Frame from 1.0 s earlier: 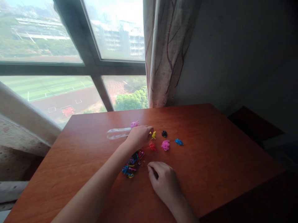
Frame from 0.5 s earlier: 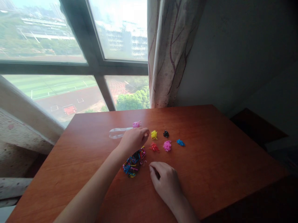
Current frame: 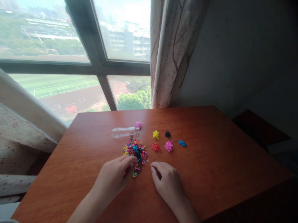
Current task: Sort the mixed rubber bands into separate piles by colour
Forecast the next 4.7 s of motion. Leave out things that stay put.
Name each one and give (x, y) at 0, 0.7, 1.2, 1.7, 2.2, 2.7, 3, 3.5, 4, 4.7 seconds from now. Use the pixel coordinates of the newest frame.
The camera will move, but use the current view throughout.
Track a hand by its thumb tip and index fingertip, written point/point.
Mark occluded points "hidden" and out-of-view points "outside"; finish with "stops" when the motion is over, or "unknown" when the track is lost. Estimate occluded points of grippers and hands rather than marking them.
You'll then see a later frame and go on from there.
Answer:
black rubber band: hidden hidden (144, 170) (164, 150) (169, 133) hidden hidden hidden hidden hidden
left hand: (132, 165)/(136, 165) (130, 178)/(133, 179) (131, 177)/(135, 177) (133, 175)/(137, 173) (133, 175)/(136, 175) (131, 175)/(134, 174) (129, 176)/(129, 180) (128, 176)/(131, 177) (130, 174)/(133, 174) (132, 178)/(136, 180)
right hand: (155, 168)/(150, 170) (143, 175)/(142, 172) (148, 171)/(144, 173) (166, 151)/(164, 152) (172, 134)/(169, 133) (170, 139)/(167, 138) (159, 158)/(156, 158) (150, 171)/(146, 172) stops

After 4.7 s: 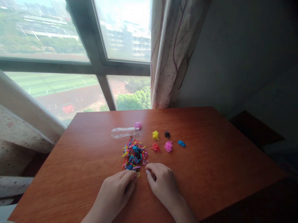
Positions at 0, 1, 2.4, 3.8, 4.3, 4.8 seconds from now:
yellow rubber band: (138, 175) (152, 133) hidden hidden hidden hidden
pink rubber band: hidden hidden (146, 163) (174, 146) (172, 146) hidden
left hand: (132, 178)/(136, 180) (151, 133)/(149, 134) (132, 176)/(135, 176) (132, 177)/(134, 181) (132, 177)/(135, 180) (130, 176)/(133, 177)
right hand: (150, 171)/(146, 172) (151, 172)/(146, 172) (150, 168)/(147, 166) (175, 146)/(175, 149) (175, 146)/(173, 148) (162, 159)/(158, 161)

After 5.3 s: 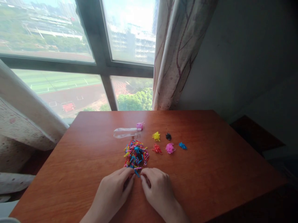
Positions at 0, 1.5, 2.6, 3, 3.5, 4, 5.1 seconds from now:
blue rubber band: (139, 176) (184, 146) hidden hidden hidden hidden hidden
black rubber band: hidden hidden (138, 174) (137, 172) (165, 140) hidden hidden
left hand: (131, 176)/(134, 178) (132, 176)/(136, 175) (131, 176)/(136, 175) (133, 177)/(137, 175) (163, 141)/(163, 143) unknown
right hand: (145, 177)/(142, 181) (187, 146)/(186, 147) (156, 167)/(154, 173) (155, 169)/(152, 174) stops

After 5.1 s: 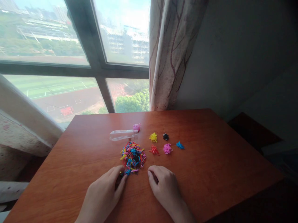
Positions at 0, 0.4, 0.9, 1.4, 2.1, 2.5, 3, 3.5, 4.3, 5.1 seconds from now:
blue rubber band: hidden hidden hidden (140, 170) (145, 166) (180, 149) (182, 145) hidden hidden hidden
black rubber band: hidden hidden hidden hidden hidden hidden hidden hidden (135, 177) (162, 137)
left hand: (124, 176)/(125, 172) (134, 177)/(137, 177) (125, 176)/(129, 174) (130, 178)/(135, 179) (129, 177)/(133, 179) (130, 178)/(133, 178) (129, 178)/(133, 178) (130, 180)/(133, 181) (130, 182)/(136, 181) (159, 137)/(160, 139)
right hand: (152, 172)/(149, 177) (152, 172)/(149, 176) (150, 176)/(146, 174) (145, 172)/(141, 171) (149, 168)/(146, 169) (182, 149)/(181, 150) (185, 144)/(183, 143) (172, 157)/(168, 155) (149, 178)/(142, 178) (149, 178)/(142, 178)

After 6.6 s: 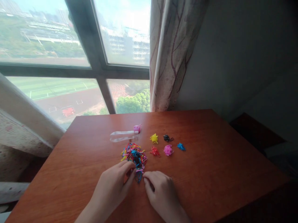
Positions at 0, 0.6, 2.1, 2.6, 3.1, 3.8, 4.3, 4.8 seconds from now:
blue rubber band: (139, 178) (139, 179) (184, 147) (182, 147) hidden hidden hidden hidden
red rubber band: hidden hidden hidden hidden hidden hidden (124, 175) (148, 158)
left hand: (134, 171)/(135, 173) (129, 180)/(134, 181) (129, 181)/(132, 183) (128, 181)/(132, 183) (131, 180)/(133, 180) (128, 178)/(131, 177) (118, 179)/(123, 180) (142, 159)/(144, 160)
right hand: (149, 179)/(142, 180) (145, 181)/(139, 178) (186, 147)/(186, 149) (183, 150)/(182, 151) (151, 174)/(148, 177) stops

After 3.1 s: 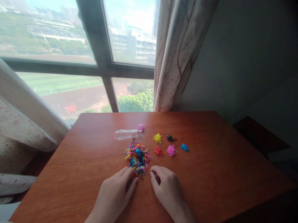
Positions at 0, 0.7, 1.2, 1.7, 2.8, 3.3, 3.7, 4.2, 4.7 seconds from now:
red rubber band: hidden hidden (128, 172) (152, 156) (162, 155) stops
blue rubber band: hidden hidden hidden hidden hidden (142, 173) (143, 174) (180, 152) (187, 150)
left hand: (134, 178)/(136, 178) (131, 175)/(134, 175) (122, 176)/(127, 178) (146, 157)/(148, 159) (128, 173)/(130, 175) (126, 178)/(131, 174) (126, 179)/(132, 175) stops
right hand: (154, 173)/(151, 176) (154, 174)/(151, 178) (155, 174)/(151, 177) (154, 175)/(151, 178) (153, 175)/(150, 179) (147, 176)/(143, 177) (148, 175)/(145, 177) (183, 155)/(181, 157) (190, 150)/(189, 151)

